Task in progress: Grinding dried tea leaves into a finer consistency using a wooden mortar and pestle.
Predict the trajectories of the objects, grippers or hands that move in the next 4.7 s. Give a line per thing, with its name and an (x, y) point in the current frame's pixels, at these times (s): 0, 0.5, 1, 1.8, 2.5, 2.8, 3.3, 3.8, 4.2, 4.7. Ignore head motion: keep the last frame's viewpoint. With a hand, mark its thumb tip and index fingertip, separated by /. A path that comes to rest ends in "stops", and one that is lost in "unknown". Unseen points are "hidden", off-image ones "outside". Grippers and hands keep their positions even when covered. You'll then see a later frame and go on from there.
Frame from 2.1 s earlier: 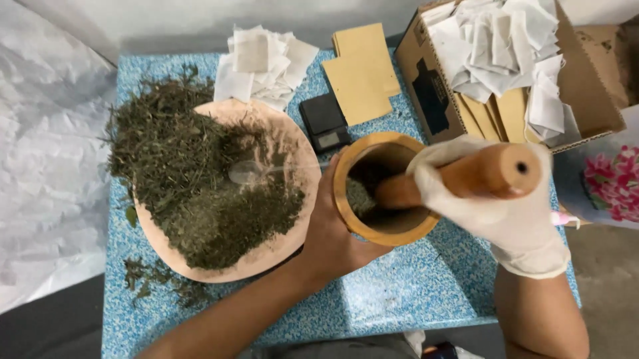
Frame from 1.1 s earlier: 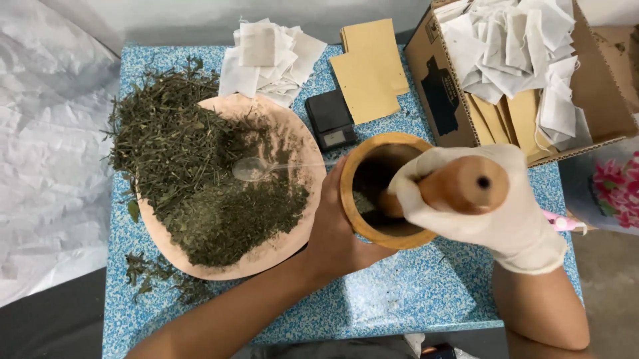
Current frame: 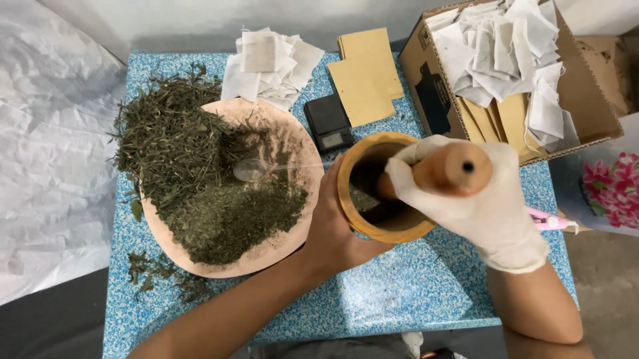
wooden pestle: (429, 176) (424, 194) (436, 200) (436, 200) (446, 192) (429, 202) (439, 177) (421, 193) (425, 199) (438, 188)
right hand: (389, 172)/(392, 175) (381, 212)/(373, 193) (422, 216)/(420, 168) (419, 223)/(416, 173) (410, 212)/(418, 172) (397, 228)/(395, 179) (400, 199)/(415, 175) (390, 213)/(387, 176) (392, 220)/(387, 178) (395, 207)/(407, 180)

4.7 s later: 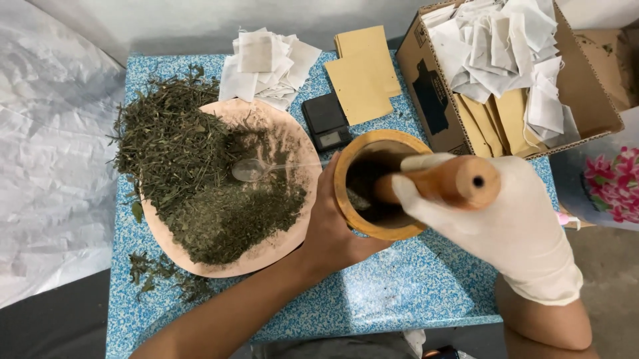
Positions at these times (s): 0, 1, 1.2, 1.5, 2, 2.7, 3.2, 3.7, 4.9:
wooden pestle: (434, 184) (421, 197) (431, 180) (434, 190) (423, 187) (441, 177) (437, 179) (424, 168) (443, 180)
right hand: (392, 204)/(404, 177) (386, 214)/(388, 186) (394, 197)/(405, 168) (397, 211)/(404, 173) (394, 210)/(395, 164) (397, 187)/(405, 156) (392, 176)/(408, 165) (387, 176)/(405, 159) (417, 188)/(437, 193)

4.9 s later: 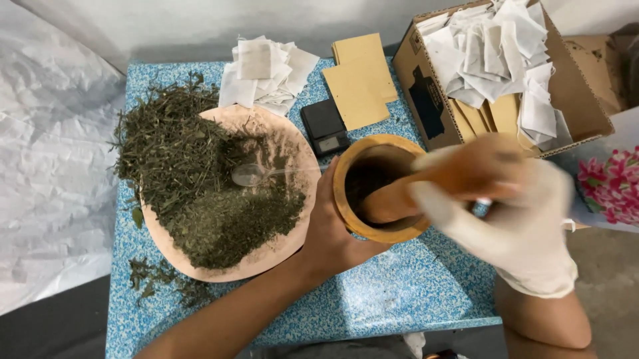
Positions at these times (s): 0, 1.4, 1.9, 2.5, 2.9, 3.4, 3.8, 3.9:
wooden pestle: (439, 184) (410, 178) (442, 168) (425, 169) (424, 184) (429, 189) (424, 184) (432, 179)
right hand: (415, 192)/(434, 197) (387, 191)/(388, 165) (406, 166)/(411, 153) (390, 173)/(395, 156) (400, 185)/(405, 182) (398, 191)/(400, 178) (391, 194)/(395, 162) (397, 182)/(403, 159)

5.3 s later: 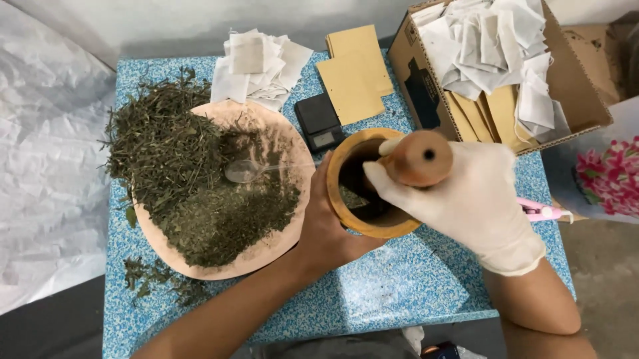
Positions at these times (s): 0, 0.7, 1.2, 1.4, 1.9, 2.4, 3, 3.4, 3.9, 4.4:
wooden mortar: (376, 183) (376, 184) (377, 184) (376, 184) (376, 185) (392, 213) (214, 150) (206, 171) (221, 143) (240, 134)
wooden pestle: (401, 167) (406, 169) (423, 175) (432, 174) (398, 169) (480, 227) (424, 184) (329, 156) (373, 160) (403, 158)
left hand: (392, 236)/(336, 153) (393, 231)/(342, 151) (390, 235)/(334, 153) (389, 236)/(330, 155) (398, 232)/(344, 151) (410, 261)/(362, 189) (277, 185)/(181, 132) (248, 196)/(164, 177) (247, 159)/(249, 137) (253, 146)/(301, 147)
right hand: (374, 172)/(389, 154) (388, 182)/(390, 157) (396, 179)/(411, 175) (398, 169)/(412, 164) (371, 180)/(382, 154) (452, 218)/(440, 188) (437, 178)/(410, 154) (303, 153)/(297, 142) (376, 147)/(363, 141) (406, 145)/(392, 134)

